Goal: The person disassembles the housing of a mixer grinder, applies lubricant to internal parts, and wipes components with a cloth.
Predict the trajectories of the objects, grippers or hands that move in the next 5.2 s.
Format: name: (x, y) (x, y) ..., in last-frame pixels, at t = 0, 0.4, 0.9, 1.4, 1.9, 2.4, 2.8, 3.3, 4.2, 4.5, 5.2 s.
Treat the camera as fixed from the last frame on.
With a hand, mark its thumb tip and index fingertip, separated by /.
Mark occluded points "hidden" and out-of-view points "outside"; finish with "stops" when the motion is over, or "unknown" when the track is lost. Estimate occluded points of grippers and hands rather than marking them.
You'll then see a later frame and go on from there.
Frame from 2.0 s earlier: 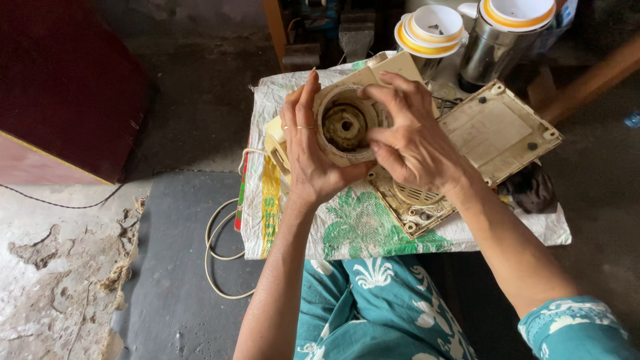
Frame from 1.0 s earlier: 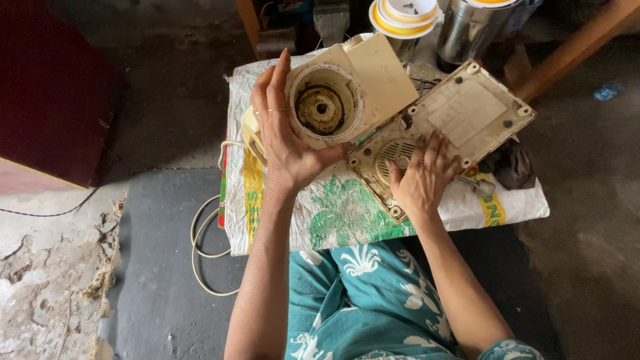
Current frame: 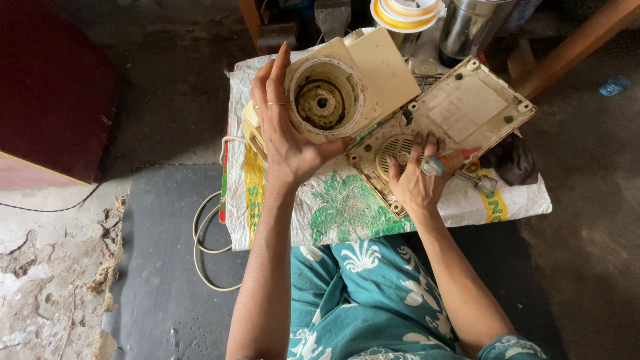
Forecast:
small oil bottle with red nozzle: (445, 162) (445, 162) (418, 154) (393, 146) outside outside (308, 0) (309, 3) stops
right hand: (391, 158)/(422, 135) (389, 160)/(420, 134) (399, 148)/(417, 124) (406, 158)/(398, 132) (410, 16)/outside (335, 39)/outside (333, 41)/outside (330, 45)/outside (328, 45)/(344, 1) (327, 46)/(343, 2) (330, 50)/(346, 5)

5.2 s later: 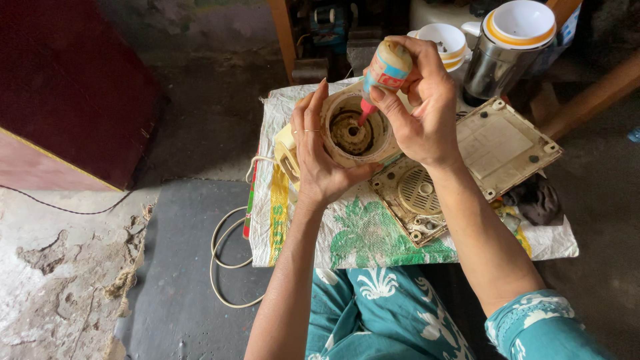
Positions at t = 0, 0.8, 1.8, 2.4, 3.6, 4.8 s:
small oil bottle with red nozzle: (385, 74) (376, 72) (399, 63) (454, 130) (467, 87) hidden
left hand: (375, 163)/(322, 82) (378, 163)/(323, 82) (380, 160)/(320, 80) (377, 150)/(315, 76) (368, 154)/(312, 79) (368, 155)/(310, 79)
right hand: (369, 89)/(386, 51) (365, 86)/(382, 51) (391, 68)/(409, 43) (477, 108)/(463, 120) (457, 86)/(470, 81) (455, 92)/(457, 82)

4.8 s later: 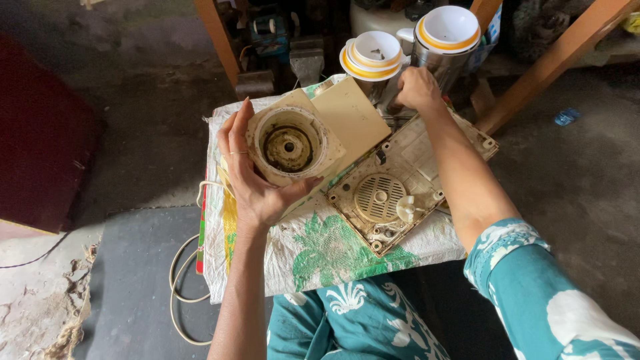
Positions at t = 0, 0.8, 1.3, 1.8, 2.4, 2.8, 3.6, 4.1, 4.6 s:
cream mixer grinder housing: (301, 143) (312, 152) (317, 154) (316, 155) (315, 155) (311, 158) (307, 146) (309, 155) (309, 152)
dark brown cloth: (488, 208) (488, 208) (488, 208) (480, 192) (548, 117) (330, 161) (287, 154) (354, 178) (355, 201)
left hand: (318, 174)/(246, 101) (334, 183)/(251, 108) (336, 189)/(264, 114) (335, 191)/(264, 113) (331, 193)/(264, 114) (336, 194)/(263, 116) (334, 190)/(258, 110) (327, 190)/(257, 108) (324, 186)/(255, 111)
right hand: (401, 95)/(402, 85) (346, 109)/(342, 100) (354, 110)/(350, 90) (486, 188)/(498, 183) (597, 79)/(585, 71) (337, 148)/(340, 119) (311, 147)/(324, 142) (328, 132)/(321, 121) (329, 166)/(317, 170)

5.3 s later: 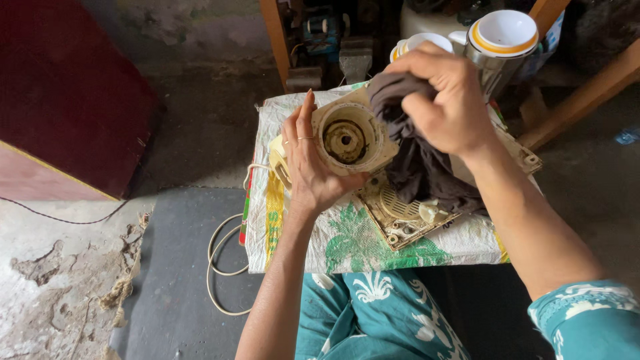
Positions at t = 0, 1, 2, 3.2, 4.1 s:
dark brown cloth: (418, 152) (415, 162) (395, 197) (424, 201) (391, 174)
right hand: (406, 91)/(385, 88) (413, 106)/(419, 100) (377, 160)/(369, 150) (378, 151)/(360, 148) (367, 131)/(352, 131)

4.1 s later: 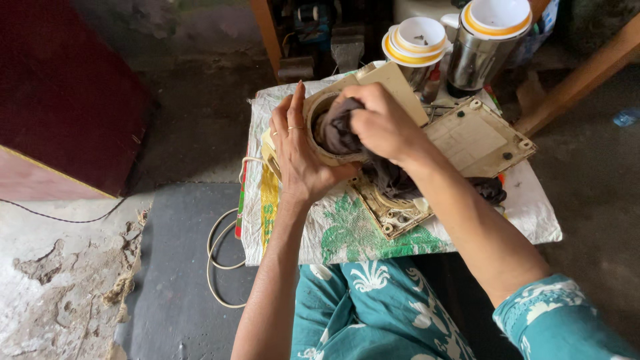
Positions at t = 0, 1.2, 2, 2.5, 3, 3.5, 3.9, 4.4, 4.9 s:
dark brown cloth: (378, 160) (365, 198) (400, 185) (436, 180) (360, 150) (420, 180) (393, 192) (417, 159) (397, 186)
left hand: (353, 161)/(297, 82) (345, 147)/(294, 86) (349, 167)/(301, 87) (358, 150)/(299, 90) (351, 166)/(294, 86) (351, 148)/(289, 86) (347, 171)/(292, 83) stops
right hand: (356, 120)/(341, 119) (347, 170)/(321, 116) (364, 124)/(333, 130) (352, 150)/(330, 135) (354, 134)/(346, 88) (345, 159)/(327, 120) (366, 137)/(344, 145) (450, 83)/(425, 75) (377, 138)/(363, 132)

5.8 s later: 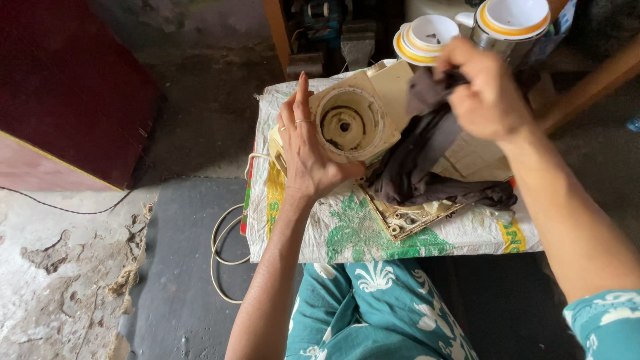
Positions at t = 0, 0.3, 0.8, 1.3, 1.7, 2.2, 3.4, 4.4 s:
dark brown cloth: (420, 155) (444, 163) (445, 186) (402, 193) (412, 176) (437, 156) (382, 194) (412, 179)
left hand: (356, 161)/(299, 73) (357, 164)/(300, 73) (359, 142)/(300, 76) (361, 167)/(306, 75) (358, 167)/(306, 76) (364, 171)/(309, 81) (367, 162)/(301, 80) (363, 171)/(308, 81)
right hand: (457, 95)/(441, 86) (495, 88)/(479, 76) (344, 149)/(331, 107) (375, 142)/(345, 126) (411, 112)/(383, 103) (474, 88)/(445, 68) (363, 154)/(343, 131) (391, 141)/(373, 131)

